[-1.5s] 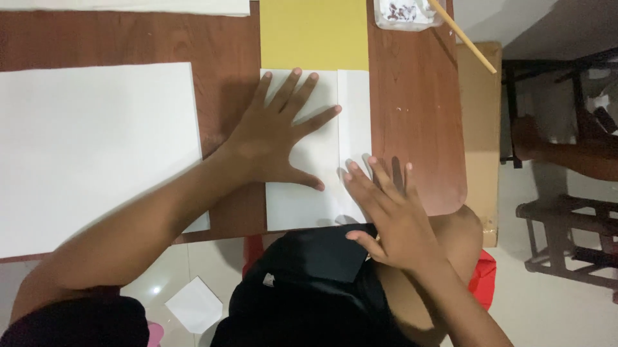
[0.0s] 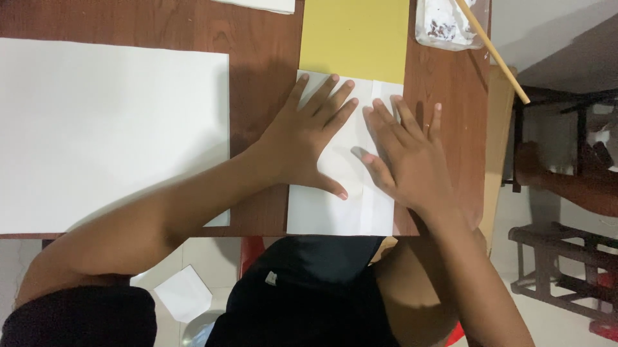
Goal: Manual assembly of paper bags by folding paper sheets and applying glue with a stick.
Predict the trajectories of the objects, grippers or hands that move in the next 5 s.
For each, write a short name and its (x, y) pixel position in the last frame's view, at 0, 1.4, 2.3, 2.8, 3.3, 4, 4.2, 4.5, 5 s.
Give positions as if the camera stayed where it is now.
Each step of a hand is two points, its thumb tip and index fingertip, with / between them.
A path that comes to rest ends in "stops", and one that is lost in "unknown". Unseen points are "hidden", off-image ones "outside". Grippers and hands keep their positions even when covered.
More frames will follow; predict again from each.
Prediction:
white folded paper bag: (345, 156) (397, 143) stops
wooden glue stick: (490, 46) (490, 46) (490, 46) (490, 46) (490, 46) outside outside outside (563, 154)
left hand: (349, 201)/(355, 102) (305, 124)/(311, 76) (323, 203)/(321, 175) (311, 196)/(307, 182) (314, 202)/(305, 149) (343, 210)/(316, 149) (337, 206)/(317, 152) (335, 208)/(328, 153) (333, 212)/(342, 157)
right hand: (361, 155)/(370, 111) (428, 301)/(443, 271) (451, 275)/(465, 262) (442, 232)/(440, 224) (535, 81)/(561, 74) outside outside outside (603, 188)/(580, 175)

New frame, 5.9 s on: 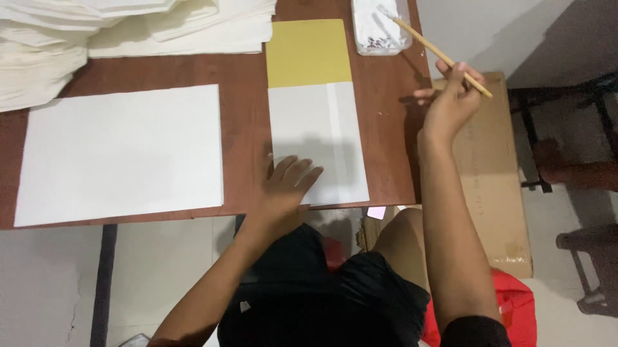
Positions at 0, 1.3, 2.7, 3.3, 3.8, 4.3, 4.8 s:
white folded paper bag: (317, 144) (312, 145) (310, 166) stops
wooden glue stick: (436, 51) (411, 72) stops
left hand: (306, 202)/(319, 171) (290, 181)/(323, 141) (308, 167)/(315, 171) (306, 166)/(311, 173) (306, 162)/(309, 170) (308, 159)/(309, 164) (308, 155)/(305, 168)
right hand: (466, 67)/(464, 70) (344, 190)/(359, 159) (320, 182)/(319, 164) (318, 170)/(320, 162) (329, 179)/(331, 170) (321, 166)/(327, 165) (330, 163)/(330, 167)

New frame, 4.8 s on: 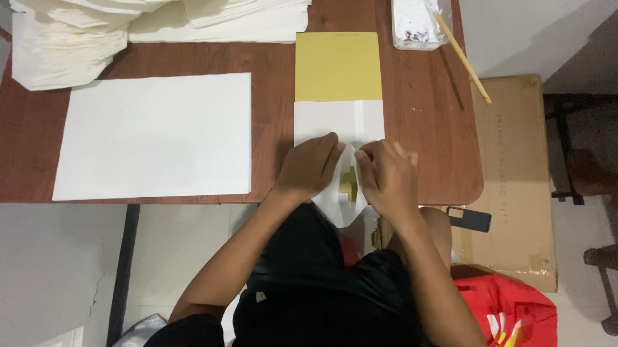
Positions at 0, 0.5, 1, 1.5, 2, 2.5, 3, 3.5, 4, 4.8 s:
white folded paper bag: (341, 156) (342, 155) (341, 156) (342, 155) (343, 151) (344, 150) (341, 147) (341, 148) (338, 150) (340, 143)
left hand: (339, 142)/(333, 155) (337, 140)/(334, 155) (338, 138)/(333, 152) (341, 141)/(337, 146) (336, 167)/(343, 157) (332, 210)/(333, 213) (336, 220)/(329, 216) (340, 212)/(342, 204) (347, 227)/(333, 223) (329, 225)/(327, 225)
right hand: (361, 152)/(360, 156) (358, 143)/(357, 152) (354, 145)/(359, 159) (357, 149)/(357, 155) (351, 145)/(358, 155) (356, 143)/(360, 150) (353, 144)/(356, 148) (351, 144)/(356, 152) (350, 145)/(357, 151) (347, 138)/(354, 145)

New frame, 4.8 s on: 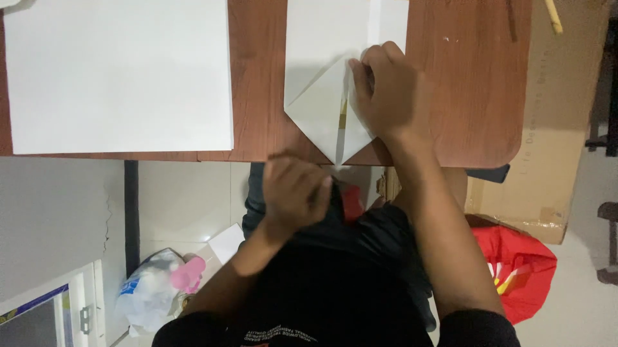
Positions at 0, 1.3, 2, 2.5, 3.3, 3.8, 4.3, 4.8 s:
white folded paper bag: (346, 69) (344, 73) (346, 75) (346, 82) (345, 86) (343, 87) (339, 85) (339, 82)
left hand: (327, 176)/(325, 177) (336, 155)/(338, 71) (331, 130)/(340, 67) (336, 111)/(352, 61) (332, 105)/(354, 66) (326, 81)/(353, 66) (328, 80)/(348, 63) (329, 75)/(350, 58)
right hand: (356, 63)/(364, 73) (342, 142)/(355, 86) (357, 127)/(357, 95) (359, 132)/(352, 88) (350, 209)/(341, 167) (313, 192)/(319, 146) (315, 204)/(326, 159) (266, 171)/(279, 120)

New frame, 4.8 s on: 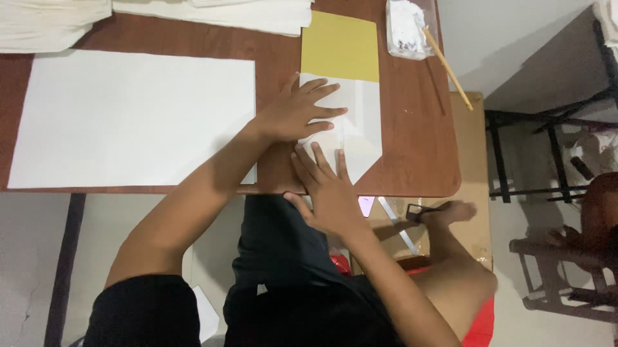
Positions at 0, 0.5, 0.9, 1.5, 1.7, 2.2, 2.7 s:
white folded paper bag: (339, 129) (341, 134) (344, 135) (340, 146) stops
wooden glue stick: (445, 64) (445, 64) (445, 64) (458, 60) (475, 14) (463, 62) (443, 53)
left hand: (328, 125)/(341, 115) (329, 132)/(340, 121) (328, 136)/(338, 129) (329, 146)/(336, 132) (328, 144)/(335, 134) (327, 158)/(339, 128) (327, 170)/(343, 119)
right hand: (285, 196)/(293, 156) (355, 172)/(362, 146) (369, 168)/(370, 148) (466, 94)/(475, 88) (489, 36)/(483, 31) (511, 78)/(497, 68) (466, 55)/(447, 59)

